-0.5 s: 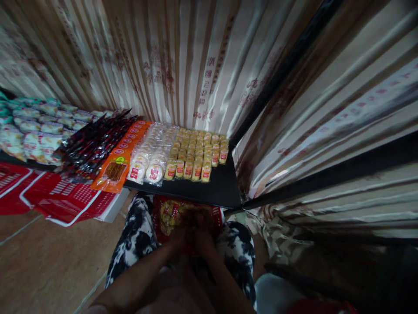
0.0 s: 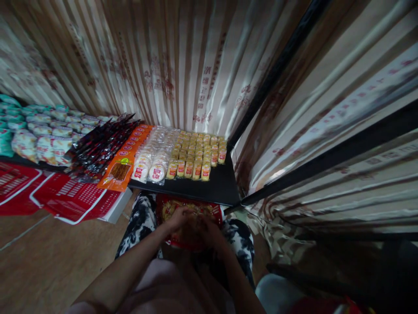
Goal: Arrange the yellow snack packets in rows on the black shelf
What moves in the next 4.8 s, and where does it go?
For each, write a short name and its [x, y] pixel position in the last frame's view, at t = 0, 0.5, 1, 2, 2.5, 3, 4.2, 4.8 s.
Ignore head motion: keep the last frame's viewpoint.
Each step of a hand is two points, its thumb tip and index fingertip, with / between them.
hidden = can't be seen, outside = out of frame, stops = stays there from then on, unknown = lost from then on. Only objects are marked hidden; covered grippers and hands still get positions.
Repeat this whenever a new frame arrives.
yellow snack packet: [194, 222] [202, 213] [205, 203] [222, 175] [217, 165] stops
left hand: [188, 216]/[194, 212] [198, 210]/[198, 207] [202, 207]/[198, 204] [221, 183]/[220, 179] [223, 173]/[221, 168] [222, 174]/[222, 169] unknown
right hand: [200, 225]/[197, 216] [211, 217]/[205, 215] [213, 203]/[208, 204] [226, 177]/[226, 172] [221, 166]/[221, 161] [220, 167]/[219, 162] [195, 236]/[192, 236] [195, 231]/[193, 233]

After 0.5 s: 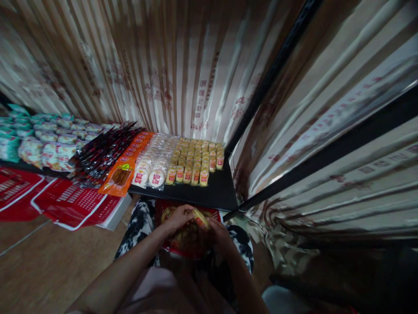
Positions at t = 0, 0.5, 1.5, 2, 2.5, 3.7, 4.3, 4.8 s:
yellow snack packet: [201, 219] [203, 208] [220, 181] [215, 171] stops
left hand: [196, 215]/[196, 212] [200, 212]/[196, 210] [219, 188]/[218, 184] [220, 179]/[219, 174] [220, 179]/[220, 174] unknown
right hand: [209, 223]/[203, 221] [210, 208]/[206, 209] [223, 182]/[224, 178] [218, 172]/[218, 167] [217, 173]/[217, 168] [193, 243]/[191, 243] [194, 238]/[192, 240] [198, 231]/[194, 231]

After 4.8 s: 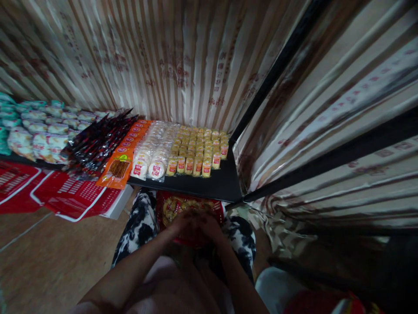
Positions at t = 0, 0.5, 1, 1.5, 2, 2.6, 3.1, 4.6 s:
yellow snack packet: hidden [204, 214] [214, 197] [228, 172] [231, 157] [226, 156] stops
left hand: [192, 220]/[195, 219] [203, 220]/[203, 215] [210, 197]/[214, 195] [225, 179]/[225, 172] [232, 168]/[230, 163] [227, 167]/[226, 162] [227, 167]/[227, 162] [191, 224]/[194, 226]
right hand: [201, 221]/[197, 221] [209, 207]/[207, 210] [216, 199]/[215, 196] [231, 176]/[231, 173] [234, 161]/[236, 157] [229, 158]/[230, 156] [229, 160]/[229, 154] [192, 229]/[189, 225]

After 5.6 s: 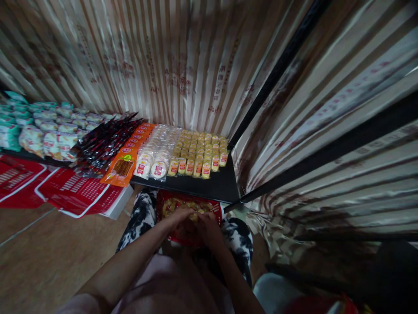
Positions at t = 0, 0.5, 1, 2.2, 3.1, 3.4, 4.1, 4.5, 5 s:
yellow snack packet: [195, 215] [208, 203] [223, 180] [216, 167] stops
yellow snack packet: hidden hidden hidden hidden hidden hidden [203, 217] [211, 205] [218, 196]
left hand: [194, 211]/[195, 216] [205, 204]/[206, 202] [218, 184]/[219, 180] [219, 175]/[220, 171] [199, 224]/[201, 225] [203, 232]/[204, 232] [200, 219]/[199, 220] [205, 204]/[205, 206] [215, 189]/[217, 188]
right hand: [197, 222]/[195, 214] [211, 203]/[209, 196] [224, 183]/[226, 178] [218, 171]/[221, 162] [205, 219]/[201, 217] unknown

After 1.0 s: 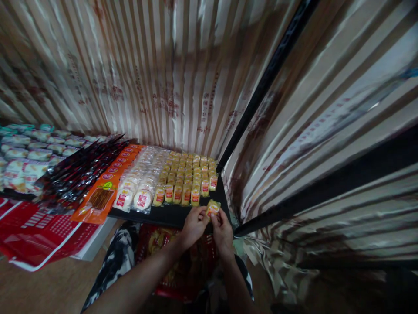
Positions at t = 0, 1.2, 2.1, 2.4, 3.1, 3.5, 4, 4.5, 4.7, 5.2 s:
yellow snack packet: [212, 208] [205, 192] stops
yellow snack packet: hidden hidden hidden hidden [193, 256] [200, 242] [208, 230] [209, 215] [212, 211] [218, 204]
left hand: [206, 216]/[207, 209] [208, 204]/[208, 197] [188, 267]/[189, 268] [193, 277]/[194, 277] [188, 260]/[187, 261] [193, 244]/[193, 244] [203, 224]/[205, 222] [204, 217]/[212, 209] [208, 210]/[213, 203] [216, 202]/[225, 194]
right hand: [213, 214]/[216, 206] [207, 197]/[210, 187] [195, 258]/[190, 254] unknown

